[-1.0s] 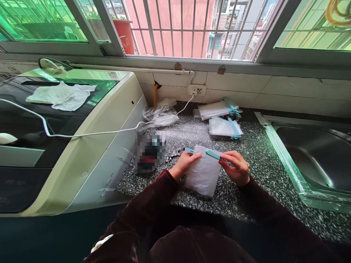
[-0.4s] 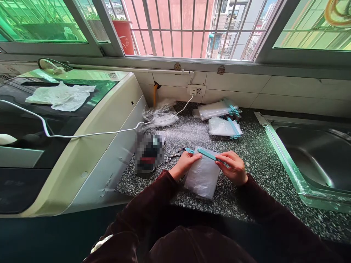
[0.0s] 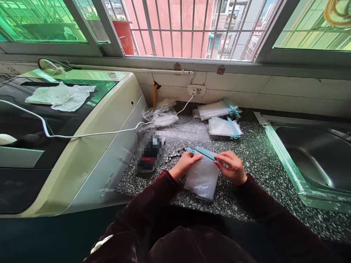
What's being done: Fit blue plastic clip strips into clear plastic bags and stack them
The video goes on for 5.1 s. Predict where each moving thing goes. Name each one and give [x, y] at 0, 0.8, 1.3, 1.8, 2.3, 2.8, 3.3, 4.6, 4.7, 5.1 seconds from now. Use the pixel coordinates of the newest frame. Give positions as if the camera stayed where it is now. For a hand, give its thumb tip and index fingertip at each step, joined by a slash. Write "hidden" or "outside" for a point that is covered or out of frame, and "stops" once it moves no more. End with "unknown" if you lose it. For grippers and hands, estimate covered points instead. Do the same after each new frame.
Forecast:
clear plastic bag: [202, 175] [203, 177] [202, 176] [201, 180] [200, 179] [200, 179] [201, 179] [211, 167] [210, 169] [203, 171]
blue plastic clip strip: [206, 153] [205, 154] [205, 154] [207, 159] [207, 159] [207, 159] [207, 160] [216, 153] [214, 153] [207, 154]
left hand: [205, 156]/[200, 161] [206, 158]/[205, 159] [200, 150]/[194, 158] [203, 154]/[198, 160] [200, 151]/[194, 155] [200, 150]/[193, 156] [199, 150]/[190, 157] [204, 162]/[194, 166] [205, 161]/[195, 164] [200, 151]/[194, 154]
right hand: [216, 161]/[212, 157] [214, 161]/[210, 157] [213, 161]/[210, 157] [211, 165]/[210, 161] [211, 164]/[212, 166] [211, 164]/[212, 165] [212, 163]/[212, 164] [221, 156]/[223, 158] [219, 158]/[222, 159] [215, 160]/[215, 156]

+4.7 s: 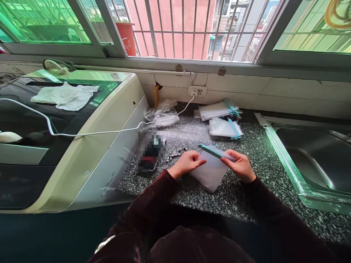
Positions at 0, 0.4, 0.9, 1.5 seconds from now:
clear plastic bag: [211, 169] [204, 171] [201, 161] [203, 167]
blue plastic clip strip: [215, 153] [208, 154] [203, 146] [204, 151]
left hand: [206, 161]/[196, 163] [201, 151]/[195, 154] [195, 145]/[190, 148] [198, 149]/[192, 152]
right hand: [220, 158]/[222, 159] [215, 161]/[216, 157] [212, 162]/[214, 165] [219, 157]/[217, 153]

